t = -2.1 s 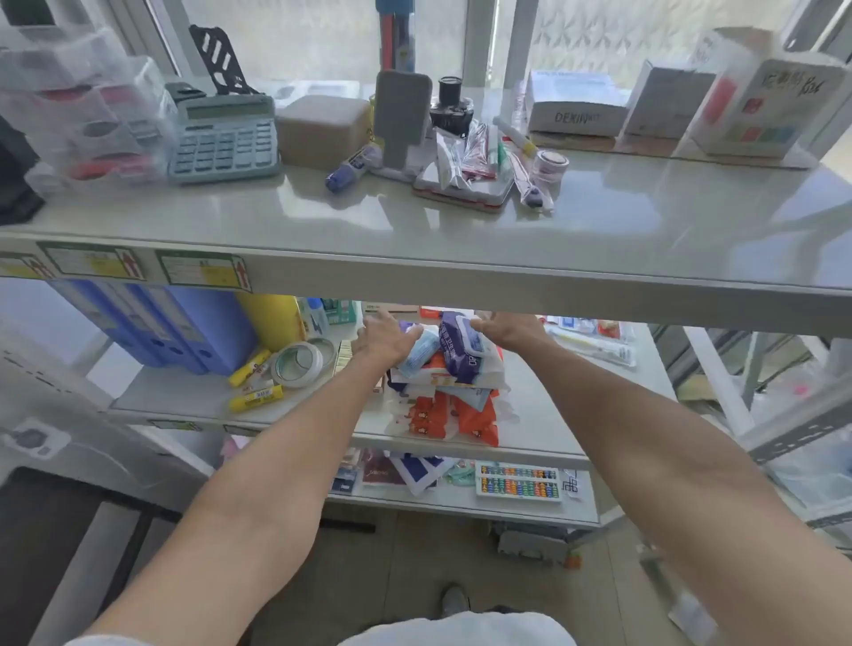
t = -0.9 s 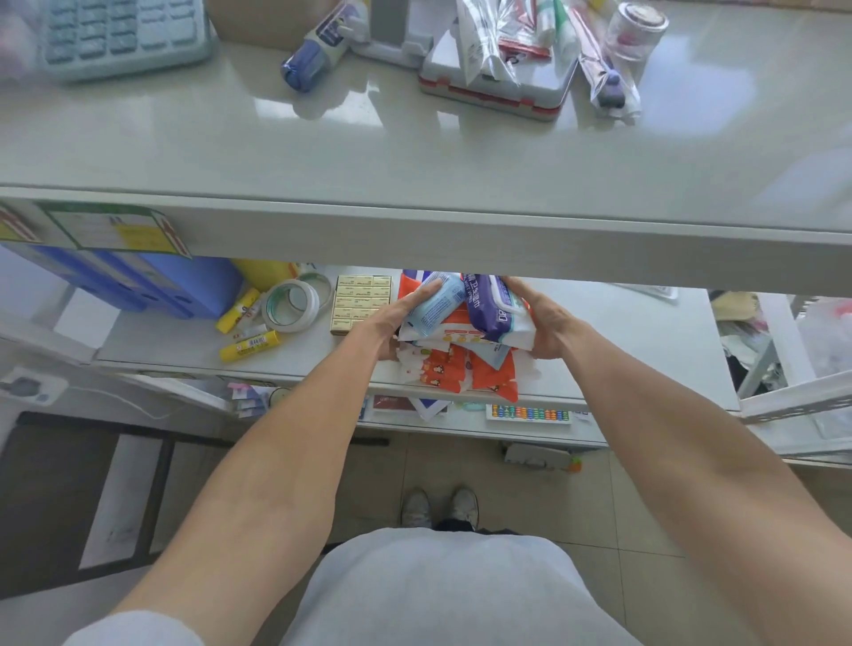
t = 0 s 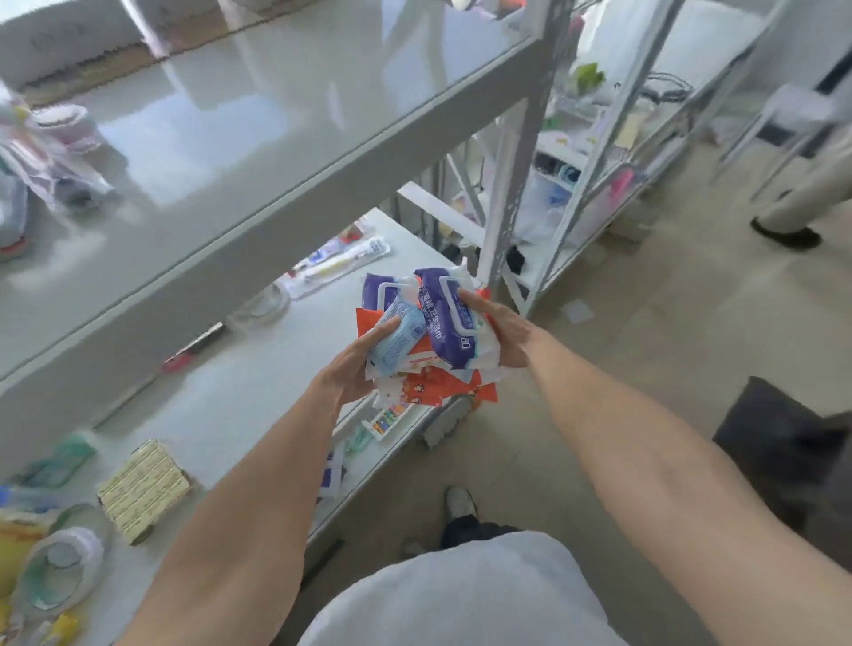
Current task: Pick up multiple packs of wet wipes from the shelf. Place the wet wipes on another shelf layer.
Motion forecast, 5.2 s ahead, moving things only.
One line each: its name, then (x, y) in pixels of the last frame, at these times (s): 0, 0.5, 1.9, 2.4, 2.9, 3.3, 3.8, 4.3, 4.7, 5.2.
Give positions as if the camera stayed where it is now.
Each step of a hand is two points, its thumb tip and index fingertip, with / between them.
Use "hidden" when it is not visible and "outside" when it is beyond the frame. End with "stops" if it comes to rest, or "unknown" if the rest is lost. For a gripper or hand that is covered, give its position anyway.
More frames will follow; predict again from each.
purple and white wet wipes pack: (453, 317) (712, 392) outside outside outside outside outside outside outside outside
purple and white wet wipes pack: (386, 293) (675, 315) (839, 123) outside outside outside outside outside outside outside
small light blue wipes packet: (398, 336) (639, 356) (798, 166) outside outside outside outside outside (706, 6) (708, 4)
orange and white wet wipes pack: (423, 349) (655, 388) (818, 177) outside outside outside outside outside outside outside
orange and white wet wipes pack: (410, 388) (601, 407) (752, 221) (810, 161) (821, 105) (838, 72) (806, 16) (722, 33) (703, 50) (706, 50)
orange and white wet wipes pack: (470, 390) (647, 459) (779, 269) (827, 207) (835, 147) outside (819, 50) (720, 49) (702, 63) (700, 67)
left hand: (399, 325)/(413, 335) (661, 352)/(650, 370) (814, 160)/(803, 183) outside outside outside outside outside/(706, 11) outside/(681, 26) (701, 4)/(670, 18)
right hand: (452, 296)/(435, 314) (732, 373)/(684, 375) outside/(834, 189) outside outside outside outside outside outside/(692, 12) outside/(689, 12)

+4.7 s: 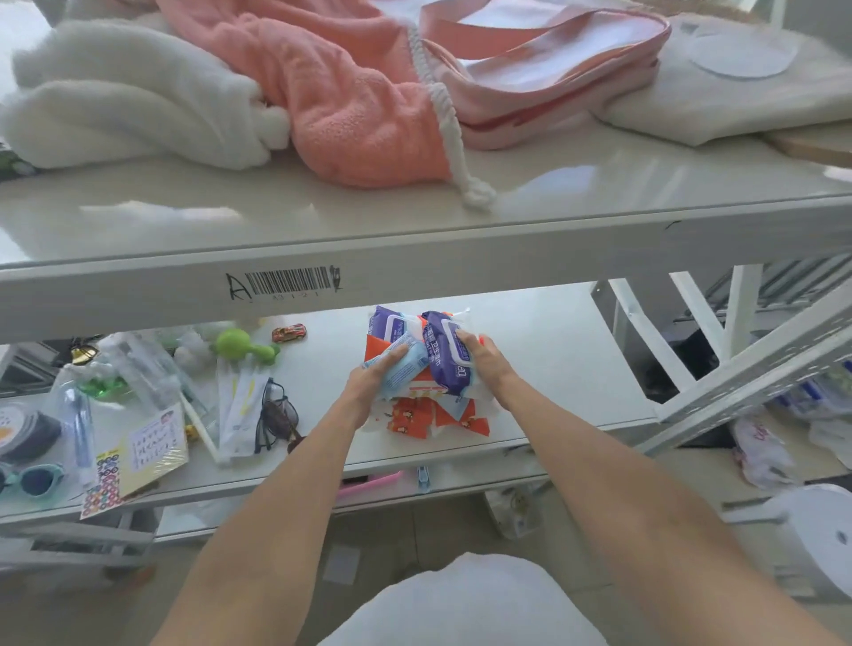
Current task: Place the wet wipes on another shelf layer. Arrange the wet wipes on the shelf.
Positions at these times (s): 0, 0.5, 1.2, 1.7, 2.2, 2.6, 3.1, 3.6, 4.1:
purple and white wet wipes pack: (449, 350) (455, 351) (521, 329) (529, 371) stops
purple and white wet wipes pack: (391, 326) (390, 331) (390, 331) (390, 331) (389, 331) (353, 332) (333, 333) (406, 346) (565, 329)
small light blue wipes packet: (401, 365) (399, 365) (403, 363) (404, 361) (398, 366) (407, 364) (413, 382) (415, 373) (417, 364)
orange and white wet wipes pack: (425, 377) (503, 363) stops
left hand: (410, 351)/(407, 359) (406, 355)/(376, 342) (418, 359)/(375, 344) (385, 342)/(363, 345) (374, 332)/(379, 355) (341, 328)/(338, 334) (314, 342)/(312, 352) (375, 357)/(379, 367) (528, 357)/(505, 335)
right hand: (455, 332)/(459, 346) (434, 335)/(450, 345) (498, 318)/(527, 321) (485, 334)/(501, 319) (401, 356)/(428, 355) (410, 352)/(434, 341) (405, 360)/(429, 345) (441, 327)/(439, 333) (554, 321)/(554, 324)

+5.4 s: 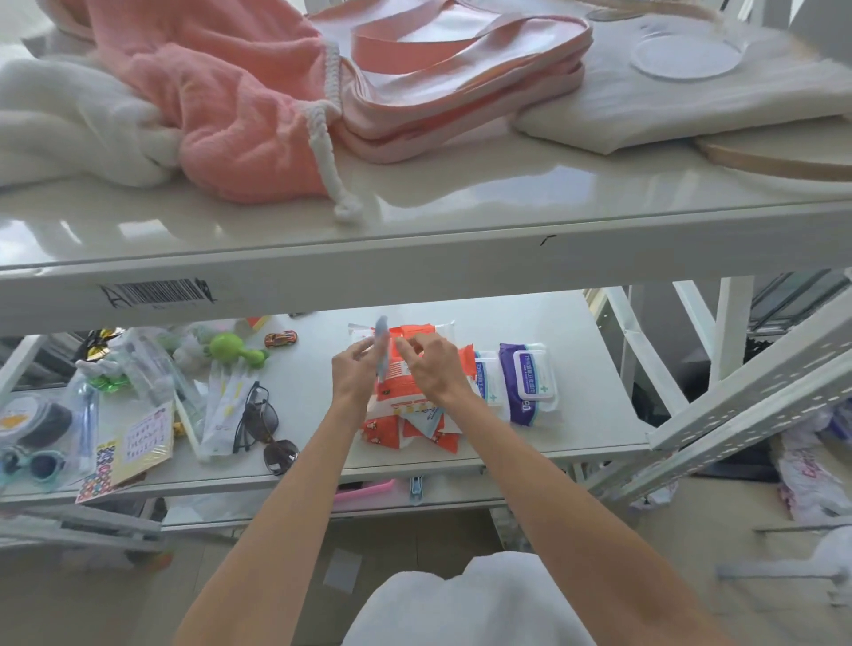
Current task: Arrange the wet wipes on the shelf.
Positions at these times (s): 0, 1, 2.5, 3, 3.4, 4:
small light blue wipes packet: (382, 346) (580, 393) (542, 371) (548, 383) stops
orange and white wet wipes pack: (406, 386) (406, 386) (406, 386) (406, 386) (386, 379) (380, 376)
left hand: (387, 330)/(385, 346) (581, 377)/(568, 347) (498, 418)/(497, 370) (418, 415)/(424, 401) (398, 383)/(389, 355) (385, 374)/(381, 356)
right hand: (399, 339)/(406, 352) (586, 376)/(582, 374) (538, 377)/(549, 365) (458, 395)/(452, 397) (424, 422)/(423, 434) (419, 430)/(420, 439)

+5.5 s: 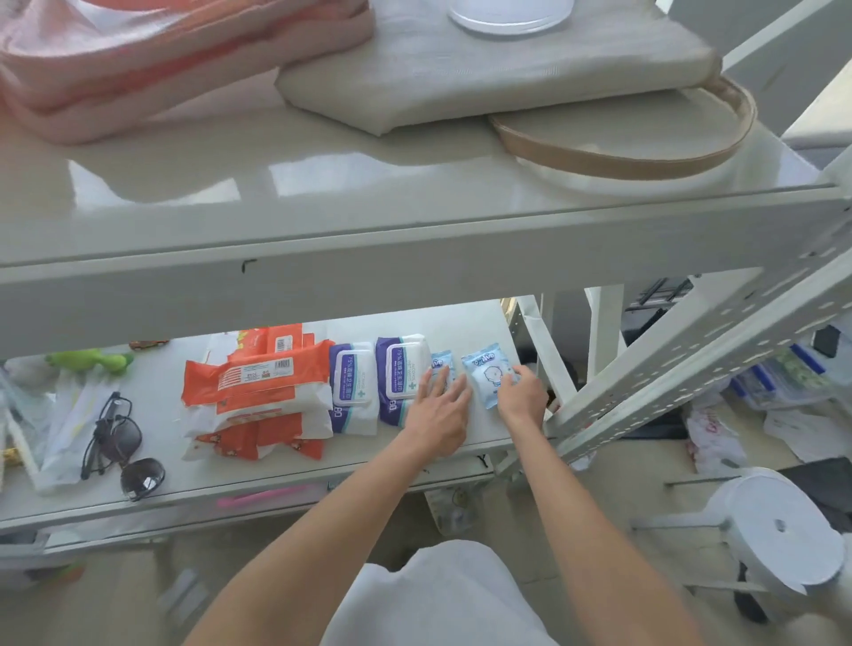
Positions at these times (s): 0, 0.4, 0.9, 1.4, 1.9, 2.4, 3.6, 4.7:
orange and white wet wipes pack: (258, 388) (258, 388) (258, 388) (258, 388) (258, 388) (271, 383) (375, 361) hidden
orange and white wet wipes pack: (290, 340) (290, 340) (290, 340) (290, 340) (290, 340) (290, 340) (290, 340) (367, 351)
orange and white wet wipes pack: (244, 346) (244, 346) (244, 346) (244, 346) (244, 346) (244, 346) (237, 378) (225, 387)
left hand: (458, 412)/(466, 380) (435, 409)/(440, 368) (422, 409)/(423, 368) (426, 411)/(427, 367) (445, 420)/(453, 379) (283, 418)/(260, 351) (247, 391)/(197, 393) (212, 404)/(195, 404)
right hand: (510, 379)/(511, 373) (471, 376)/(505, 376) (460, 373)/(483, 356) (461, 379)/(472, 358) (488, 375)/(493, 349) (313, 393)/(313, 353) (389, 367)/(419, 370) (352, 351)/(361, 344)

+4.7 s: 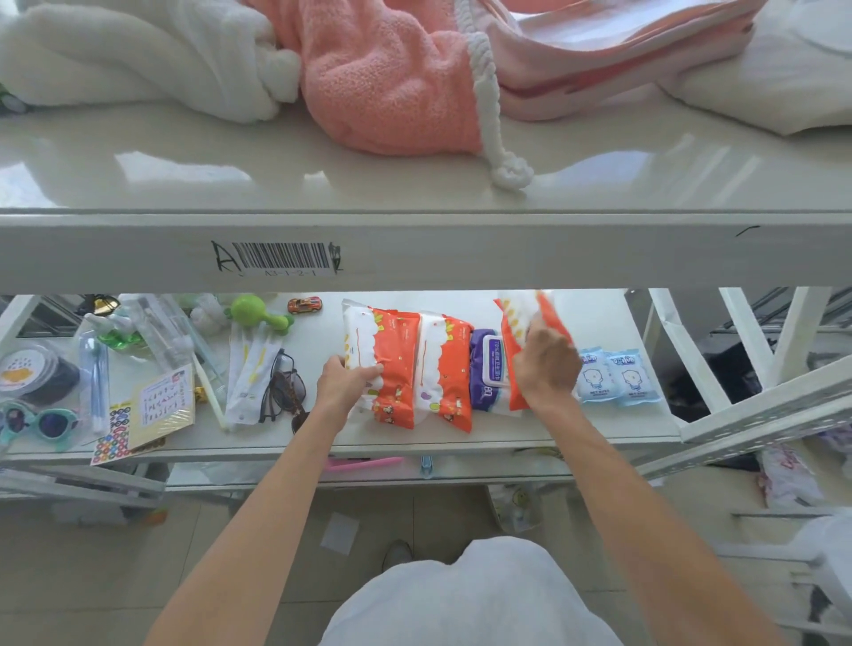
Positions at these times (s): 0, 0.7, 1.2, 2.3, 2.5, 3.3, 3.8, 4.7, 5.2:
orange and white wet wipes pack: (535, 336) (512, 322) (497, 328) (528, 342) (528, 342) (528, 342) (528, 342) (416, 364) (402, 370)
orange and white wet wipes pack: (381, 356) (551, 328) (534, 340) (476, 332) (398, 363) (365, 370) (368, 372) (364, 369) (363, 367)
orange and white wet wipes pack: (391, 413) (391, 413) (391, 363) (342, 372) (342, 372) (342, 372) hidden hidden hidden
orange and white wet wipes pack: (445, 369) (445, 369) (445, 369) (421, 366) (420, 346) (420, 346) (412, 367) (435, 429) (435, 429)
left hand: (382, 368)/(358, 367) (537, 361)/(525, 344) (402, 380)/(359, 370) (447, 334)/(445, 334) (405, 342)/(420, 346) (354, 370)/(338, 361) (353, 371)/(348, 363) (349, 365)/(347, 359) (347, 365)/(342, 351)
right hand: (524, 333)/(533, 328) (527, 325)/(514, 331) (543, 323)/(550, 341) (477, 323)/(497, 320) (402, 373)/(419, 347) (385, 364)/(401, 374) (418, 375)/(440, 360) (426, 360)/(447, 380) (417, 356)/(441, 338)

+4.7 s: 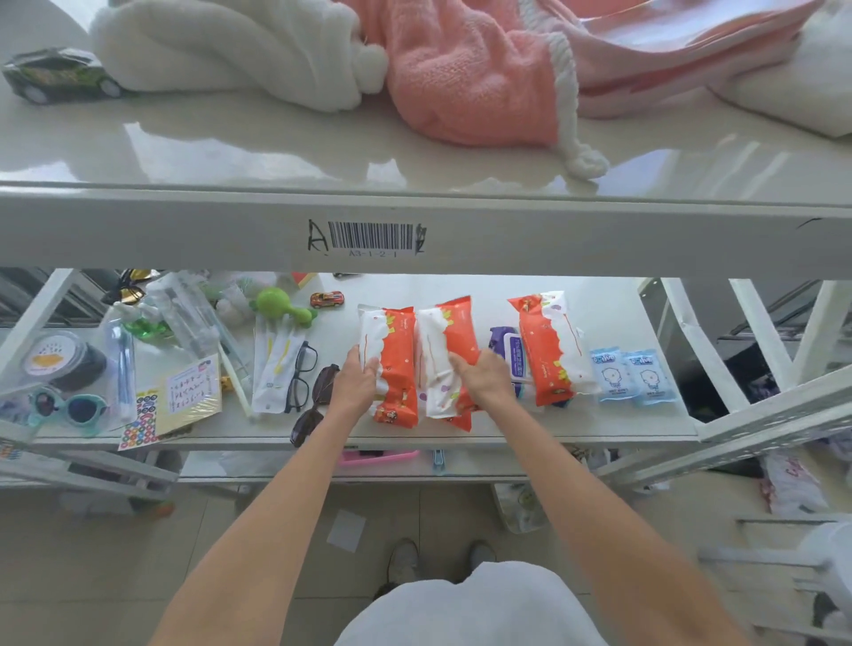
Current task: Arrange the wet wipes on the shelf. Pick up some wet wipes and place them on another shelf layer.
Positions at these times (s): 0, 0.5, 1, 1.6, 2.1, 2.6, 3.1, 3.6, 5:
orange and white wet wipes pack: (552, 346) (552, 346) (545, 342) (396, 345) (406, 336) (428, 350) (587, 477) outside outside
orange and white wet wipes pack: (449, 356) (441, 360) (446, 347) (446, 347) (451, 332) (467, 346) (574, 418) outside outside
orange and white wet wipes pack: (387, 362) (386, 361) (387, 362) (370, 340) (374, 342) (374, 352) (365, 409) outside outside
orange and white wet wipes pack: hidden hidden hidden hidden (403, 414) (401, 432) (443, 498) outside outside
orange and white wet wipes pack: (458, 421) (458, 421) (458, 421) (463, 417) (468, 414) (474, 428) (501, 452) (366, 611) outside
left hand: (374, 358)/(372, 353) (373, 358)/(366, 344) (375, 362)/(369, 351) (369, 359)/(368, 355) (403, 339)/(383, 369) (403, 336)/(387, 358) (401, 399)/(393, 396) outside outside
right hand: (451, 354)/(470, 375) (442, 351)/(464, 334) (544, 353)/(574, 366) (410, 358)/(441, 353) (451, 332)/(471, 361) (429, 350)/(431, 362) (440, 377)/(431, 389) outside/(246, 624) outside

